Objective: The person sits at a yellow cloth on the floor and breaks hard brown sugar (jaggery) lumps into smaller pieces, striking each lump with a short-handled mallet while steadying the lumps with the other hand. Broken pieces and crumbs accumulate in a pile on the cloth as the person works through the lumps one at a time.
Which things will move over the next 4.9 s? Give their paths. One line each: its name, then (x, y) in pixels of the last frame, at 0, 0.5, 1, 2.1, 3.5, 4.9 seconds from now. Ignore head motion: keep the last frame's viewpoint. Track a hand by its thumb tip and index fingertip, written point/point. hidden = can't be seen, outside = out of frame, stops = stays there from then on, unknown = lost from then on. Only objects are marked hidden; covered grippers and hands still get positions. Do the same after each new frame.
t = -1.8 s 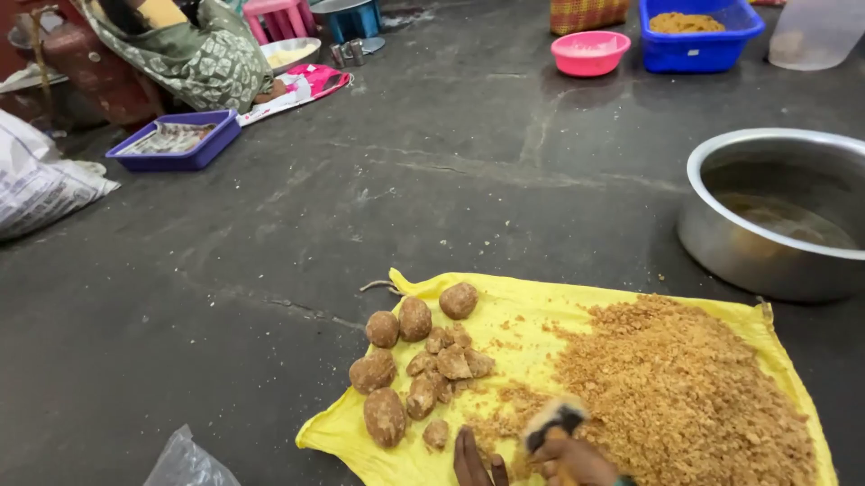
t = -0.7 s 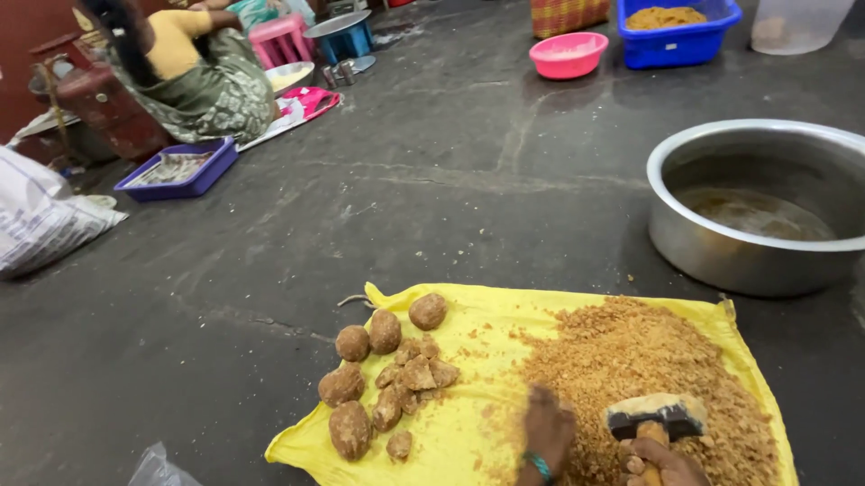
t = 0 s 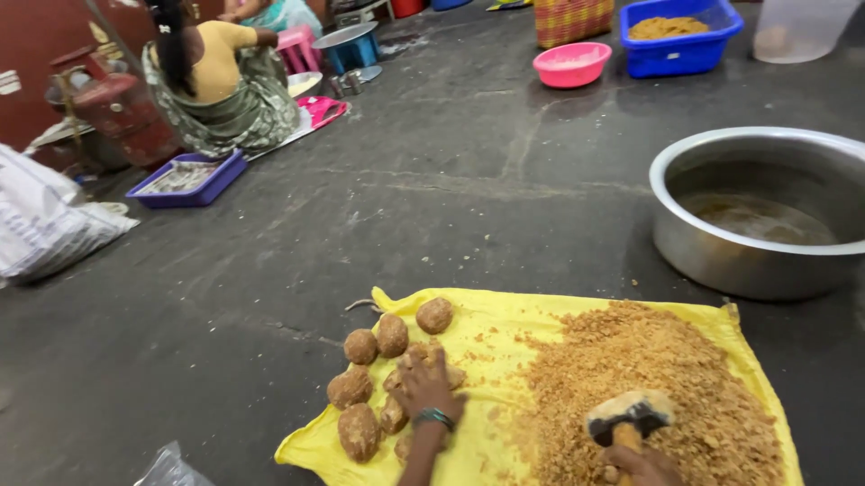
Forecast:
wooden-handled mallet: (629, 437) (607, 438) (535, 418) (526, 435) (563, 395) (565, 414)
angular jaggery chunk: (426, 375) (501, 428) (493, 419) stops
rough jaggery chunk: (453, 377) (458, 411) (461, 436) stops
left hand: (467, 397)/(438, 353) (518, 456)/(509, 409) outside/(443, 432) (474, 483)/(436, 436) (475, 484)/(437, 437) (468, 475)/(434, 432)
right hand: (612, 465)/(609, 457) (596, 441)/(628, 455) (523, 420)/(532, 415) (514, 424)/(527, 428) (544, 386)/(546, 405) (543, 405)/(549, 414)

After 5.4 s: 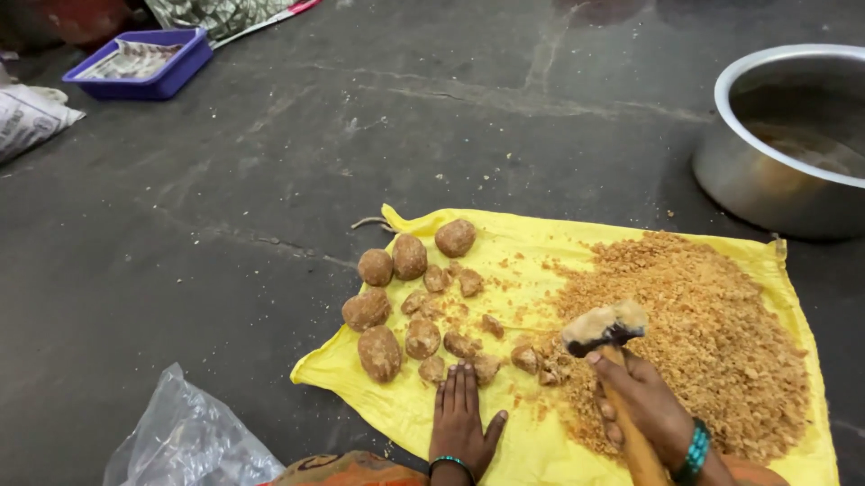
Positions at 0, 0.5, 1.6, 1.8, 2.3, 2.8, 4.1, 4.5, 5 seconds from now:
wooden-handled mallet: (614, 367) (615, 364) (573, 381) (581, 372) (587, 387) (590, 371) (663, 371) (587, 354) (582, 348)
left hand: (507, 410)/(467, 366) (507, 410)/(468, 367) (508, 411)/(469, 367) (509, 410)/(469, 367) (508, 409)/(469, 367) (508, 410)/(469, 366) (569, 411)/(557, 371) (509, 413)/(504, 381) (375, 367)/(356, 351)
right hand: (590, 361)/(588, 373) (590, 357)/(589, 365) (551, 372)/(561, 383) (562, 355)/(561, 363) (567, 374)/(568, 378) (569, 355)/(567, 363) (634, 349)/(636, 362) (562, 321)/(560, 318) (549, 323)/(552, 335)

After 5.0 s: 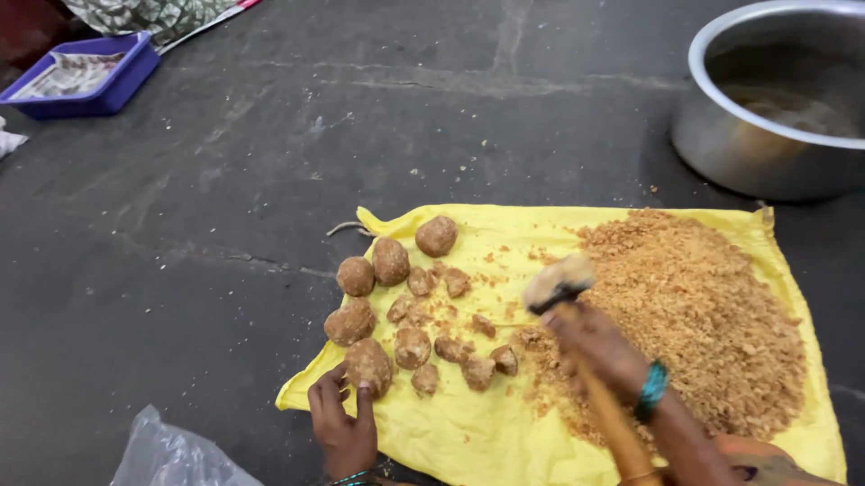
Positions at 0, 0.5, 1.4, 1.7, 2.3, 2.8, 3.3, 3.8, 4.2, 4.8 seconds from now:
wooden-handled mallet: (577, 340) (601, 345) (591, 347) (556, 380) (585, 362) (588, 399) (601, 356) (589, 351) (554, 367) (573, 361)
small jaggery piece: (482, 325) (482, 325) (482, 325) (482, 325) (482, 325) (494, 322) (521, 339) (521, 339) hidden hidden
left hand: (366, 382)/(344, 367) (401, 378)/(383, 367) (399, 378)/(383, 374) (406, 380)/(388, 366) (444, 375)/(433, 349) (503, 331)/(501, 316) (411, 365)/(403, 341) (342, 405)/(325, 379) (329, 390)/(306, 374) (344, 385)/(324, 370)
right hand: (541, 318)/(546, 328) (561, 320)/(565, 337) (566, 322)/(561, 332) (532, 353)/(538, 360) (556, 332)/(561, 344) (564, 382)/(572, 387) (565, 340)/(566, 331) (556, 331)/(561, 332) (530, 352)/(533, 342) (549, 344)/(548, 346)

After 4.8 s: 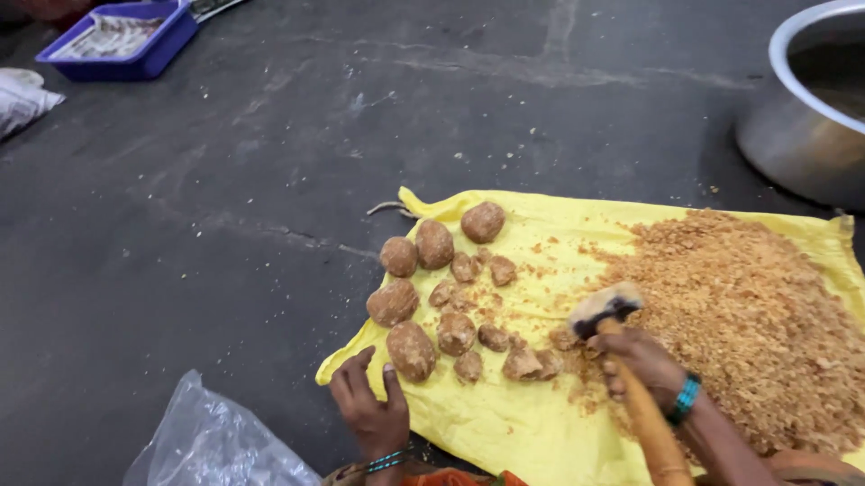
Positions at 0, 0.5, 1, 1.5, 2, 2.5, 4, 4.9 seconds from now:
wooden-handled mallet: (622, 362) (608, 367) (608, 371) (620, 368) (631, 381) (635, 398) (611, 395) (612, 421)
left hand: (387, 366)/(368, 349) (390, 370)/(373, 352) (392, 364)/(373, 350) (396, 361)/(377, 348) (397, 360)/(379, 348) (400, 360)/(383, 350) (408, 362)/(390, 347) (603, 350)/(565, 331)
right hand: (597, 342)/(594, 344) (582, 350)/(583, 347) (584, 363)/(586, 357) (595, 354)/(598, 353) (614, 368)/(623, 371) (611, 394)/(615, 388) (594, 383)/(598, 369) (595, 430)/(597, 435)

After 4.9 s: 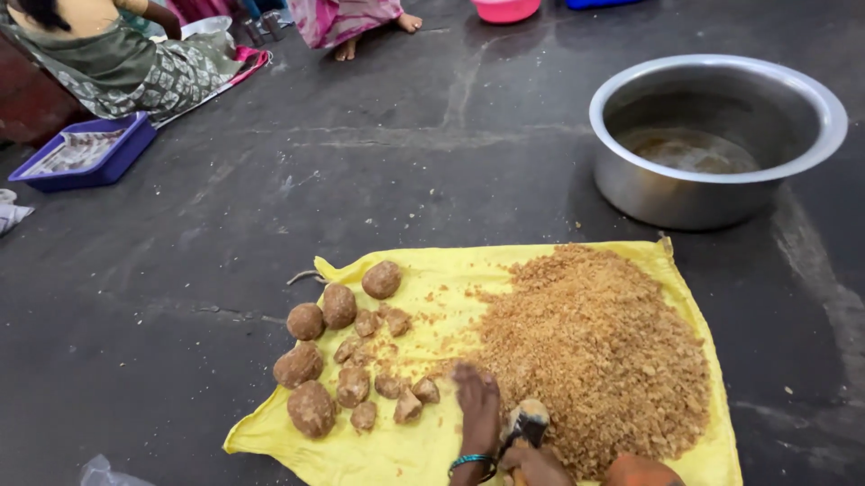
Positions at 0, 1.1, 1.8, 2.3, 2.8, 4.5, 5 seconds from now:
wooden-handled mallet: (522, 446) (531, 410) (538, 425) (512, 383) (511, 342) (455, 352) (473, 362)
rough jaggery chunk: (408, 406) (408, 406) (408, 406) (408, 406) (408, 406) (408, 406) (419, 433)
left hand: (487, 377)/(465, 364) outside outside (181, 483)/(170, 437) (391, 431)/(387, 385) outside/(233, 481) (416, 468)/(425, 448)
right hand: (507, 457)/(509, 462) (517, 376)/(511, 388) (515, 394)/(515, 417) (501, 403)/(511, 389) (491, 345)/(517, 343) (431, 362)/(454, 362) (449, 373)/(476, 384)

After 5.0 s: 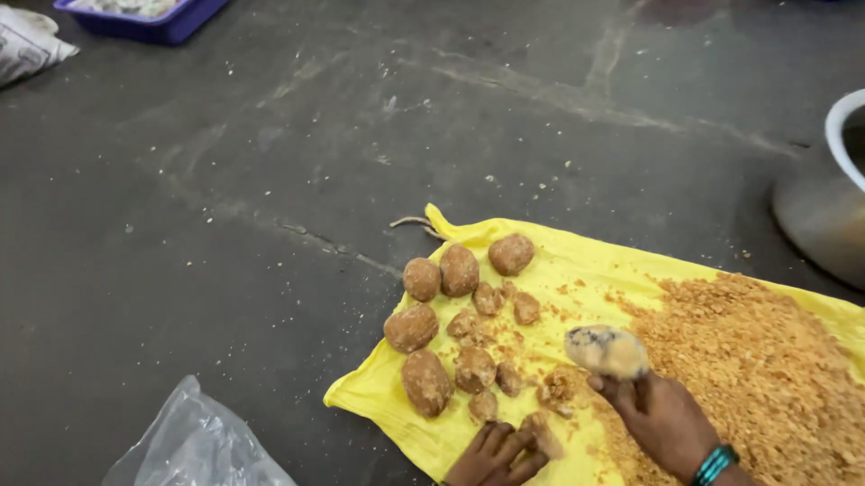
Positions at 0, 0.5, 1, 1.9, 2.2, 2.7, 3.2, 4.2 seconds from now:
wooden-handled mallet: (619, 375) (624, 374) (581, 385) (581, 423) (627, 393) (599, 410) (618, 423) (647, 389)
rough jaggery chunk: (539, 435) (543, 440) (543, 440) (502, 441) (505, 450) (507, 447) (505, 458) (503, 445)
left hand: (524, 469)/(539, 451) outside outside (510, 471)/(515, 459) outside/(511, 476) outside/(504, 452) outside/(500, 447) outside/(500, 439)
right hand: (593, 382)/(609, 398) (600, 382)/(604, 393) (569, 389)/(583, 392) (577, 411)/(594, 419) (609, 395)/(611, 410) (574, 420)/(595, 418) (605, 430)/(629, 441) (616, 408)/(633, 415)

